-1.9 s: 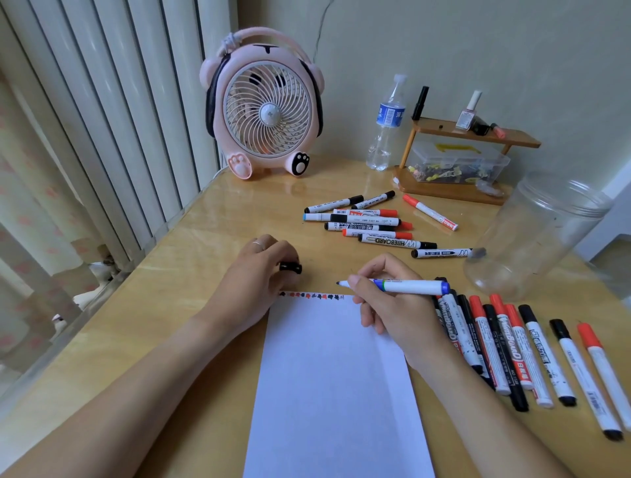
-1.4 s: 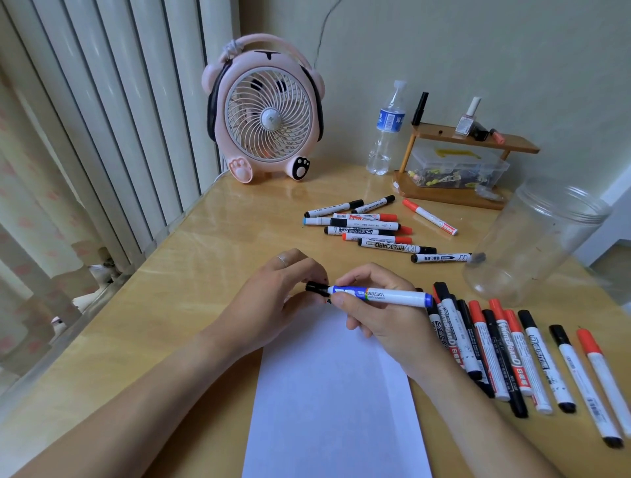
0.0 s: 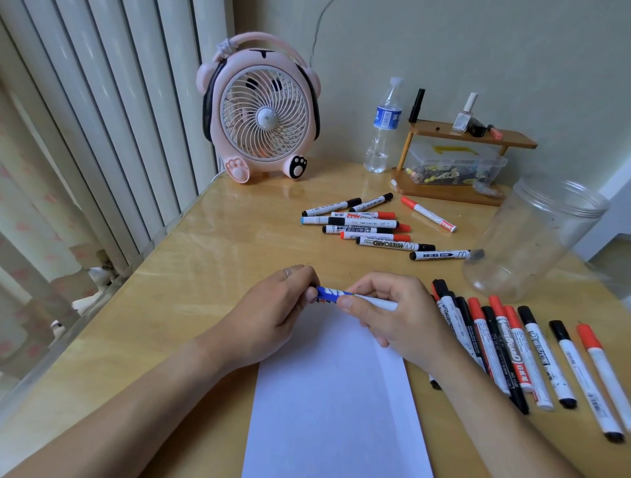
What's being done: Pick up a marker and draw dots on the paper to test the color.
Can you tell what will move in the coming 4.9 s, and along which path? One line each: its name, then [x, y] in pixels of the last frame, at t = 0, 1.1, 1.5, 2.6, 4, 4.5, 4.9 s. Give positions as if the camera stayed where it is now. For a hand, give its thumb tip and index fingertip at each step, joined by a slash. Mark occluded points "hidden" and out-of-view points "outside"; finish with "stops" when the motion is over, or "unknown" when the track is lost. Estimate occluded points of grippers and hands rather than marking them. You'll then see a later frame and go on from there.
blue and white marker: [357, 300] outside outside hidden hidden hidden hidden
white marker with black ends: [444, 254] [444, 254] [444, 254] [444, 254] [444, 254] [444, 254] [465, 255]
left hand: [314, 284]/[310, 298] outside outside outside [291, 277]/[302, 280] [292, 277]/[302, 280] [295, 280]/[303, 281]
right hand: [344, 298]/[351, 305] outside outside outside [399, 263]/[400, 240] [425, 258]/[419, 235] [434, 268]/[428, 259]

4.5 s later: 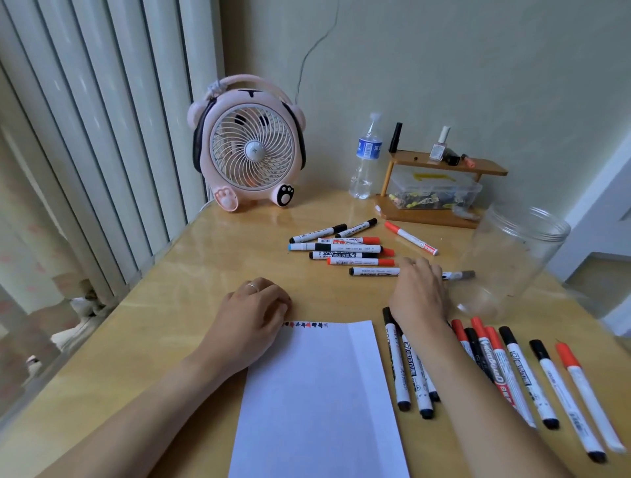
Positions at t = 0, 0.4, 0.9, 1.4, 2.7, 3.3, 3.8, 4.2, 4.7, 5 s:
white marker with black ends: [449, 276] [446, 278] [382, 248] [308, 313] [318, 321] [361, 321] [353, 325] [378, 305] [376, 309] [372, 313]
white sheet of paper: [317, 400] [317, 400] [317, 400] [317, 400] [317, 400] [295, 414] [298, 418] stops
left hand: [279, 304]/[289, 307] [283, 307]/[291, 308] [285, 307]/[296, 283] [285, 294]/[274, 291] [306, 305]/[300, 317] [314, 351]/[292, 316] [327, 372]/[296, 320] [326, 371]/[296, 321] stops
right hand: [409, 282]/[402, 260] [417, 291]/[412, 282] [402, 267]/[401, 254] [332, 320]/[323, 312] [305, 321]/[331, 326] [360, 289]/[344, 297] [348, 285]/[342, 277] [346, 284]/[338, 294] [335, 304]/[345, 314] [335, 314]/[346, 323]

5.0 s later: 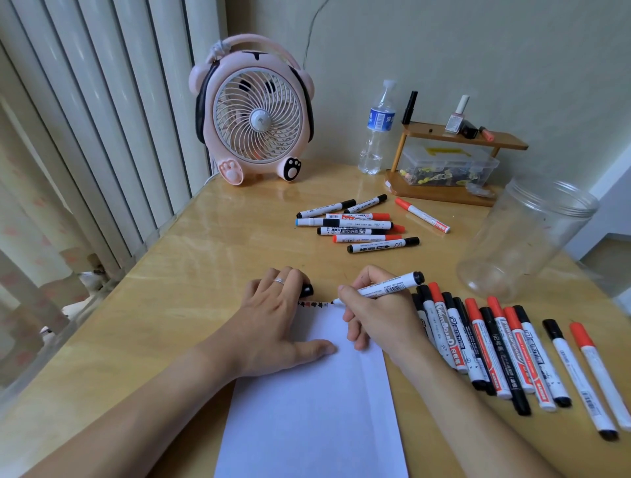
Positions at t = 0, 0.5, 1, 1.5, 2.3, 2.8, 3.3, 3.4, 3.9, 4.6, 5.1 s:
white marker with black ends: [383, 289] [378, 290] [375, 290] [378, 290] [379, 289] [355, 278] [339, 282] [324, 290] [331, 298] [392, 300] [415, 302]
left hand: [336, 348]/[304, 300] [336, 347]/[315, 304] [335, 346]/[316, 304] [337, 347]/[316, 303] [312, 299]/[320, 293] [309, 290]/[318, 291] [320, 290]/[325, 276] [317, 288]/[320, 285] [313, 288]/[310, 298] [315, 306]/[311, 264] [298, 288]/[299, 274]
right hand: [344, 290]/[355, 299] [340, 290]/[353, 297] [340, 292]/[355, 299] [343, 292]/[355, 299] [335, 279]/[350, 293] [360, 249]/[326, 277] [349, 267]/[347, 275] [337, 276]/[339, 286] [315, 300]/[317, 301] [371, 294]/[380, 281] [397, 271]/[397, 275]

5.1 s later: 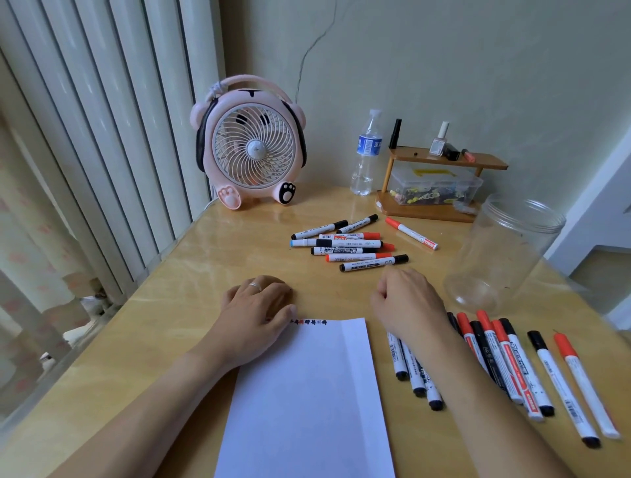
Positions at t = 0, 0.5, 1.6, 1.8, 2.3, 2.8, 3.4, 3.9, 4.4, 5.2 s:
black WHITEBOARD marker: [374, 263] [381, 273] [310, 319] [311, 319] [325, 310] [340, 317] [371, 309] stops
black marker cap: hidden hidden hidden hidden hidden [286, 304] [289, 322] [283, 335] stops
left hand: [291, 306]/[294, 293] [287, 302]/[294, 295] [307, 301]/[294, 321] [308, 302]/[295, 321] [280, 284]/[279, 296] [291, 306]/[293, 306] [313, 335]/[315, 309] [311, 336]/[320, 311] stops
right hand: [386, 287]/[386, 291] [364, 276]/[356, 269] [309, 319]/[319, 324] [306, 318]/[318, 321] [316, 309]/[335, 316] [339, 288]/[327, 272] [341, 296]/[337, 292] [340, 312]/[353, 321] stops

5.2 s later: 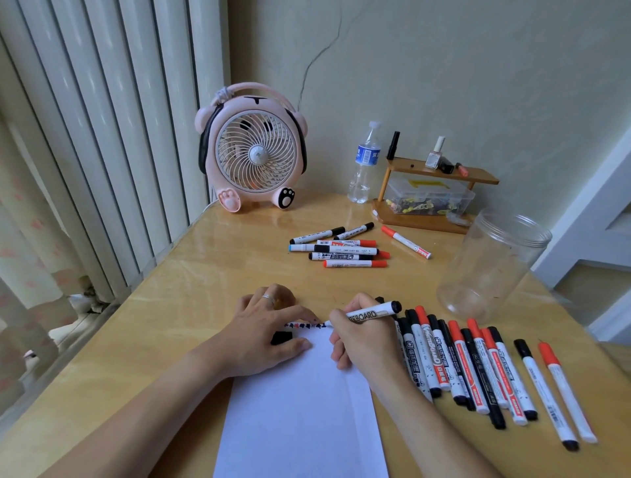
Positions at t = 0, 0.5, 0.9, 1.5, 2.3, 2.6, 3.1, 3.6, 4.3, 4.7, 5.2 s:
black WHITEBOARD marker: [365, 314] [367, 314] [378, 313] [348, 309] [324, 320] [323, 320] [311, 319] [374, 316] [381, 362] stops
white marker with red ends: [355, 263] [355, 263] [355, 263] [355, 263] [355, 263] [355, 263] [355, 263] [355, 263] [355, 263] [341, 263] [340, 250]
black marker cap: [281, 337] [280, 336] [287, 327] [301, 313] hidden hidden hidden hidden hidden hidden hidden
left hand: [309, 340]/[318, 318] [311, 344]/[313, 314] [282, 334]/[285, 324] [290, 320]/[299, 312] [285, 286]/[274, 322] [286, 291]/[281, 322] [297, 293]/[295, 315] [272, 290]/[281, 288] [272, 293]/[284, 295] [268, 289]/[282, 292] [274, 292]/[286, 289]
right hand: [337, 318]/[347, 323] [338, 318]/[348, 322] [343, 308]/[351, 318] [317, 307]/[316, 311] [315, 334]/[317, 318] [313, 326]/[326, 327] [315, 319]/[321, 335] [370, 317]/[378, 304] [357, 285]/[353, 283] [348, 272]/[338, 256] [339, 248]/[343, 252]

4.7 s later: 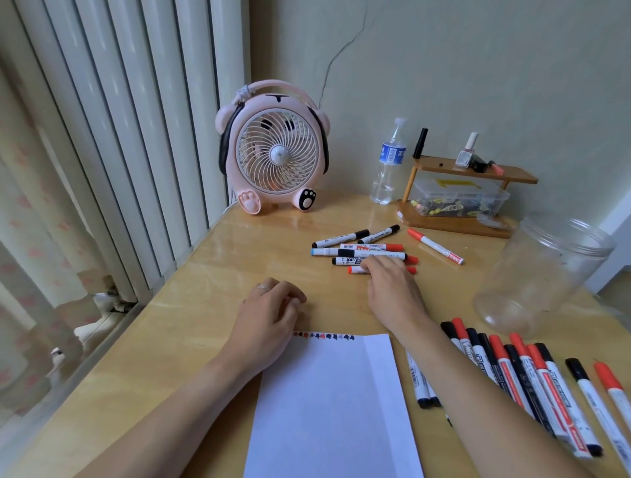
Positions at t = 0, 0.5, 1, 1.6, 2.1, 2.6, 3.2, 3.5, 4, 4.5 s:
white marker with red ends: [367, 269] [369, 257] [370, 324] [338, 330] [364, 327] [389, 324] [410, 323] [390, 322] stops
red marker cap: hidden hidden hidden hidden [313, 304] [341, 366] [334, 381] [334, 383] [325, 375] [324, 381]
left hand: [291, 297]/[305, 300] [298, 301]/[310, 297] [324, 311]/[319, 329] [332, 313]/[324, 332] [311, 291]/[309, 306] [349, 372]/[347, 368] [343, 390]/[340, 381] [344, 390]/[341, 382] [338, 385]/[335, 378] [333, 390]/[334, 373]
right hand: [375, 278]/[363, 261] [368, 254]/[373, 259] [386, 322]/[375, 316] [330, 333]/[340, 337] [357, 313]/[368, 337] [393, 308]/[378, 288] [386, 298]/[374, 296] [355, 319]/[360, 327] [356, 328]/[366, 337] [355, 325]/[364, 335]

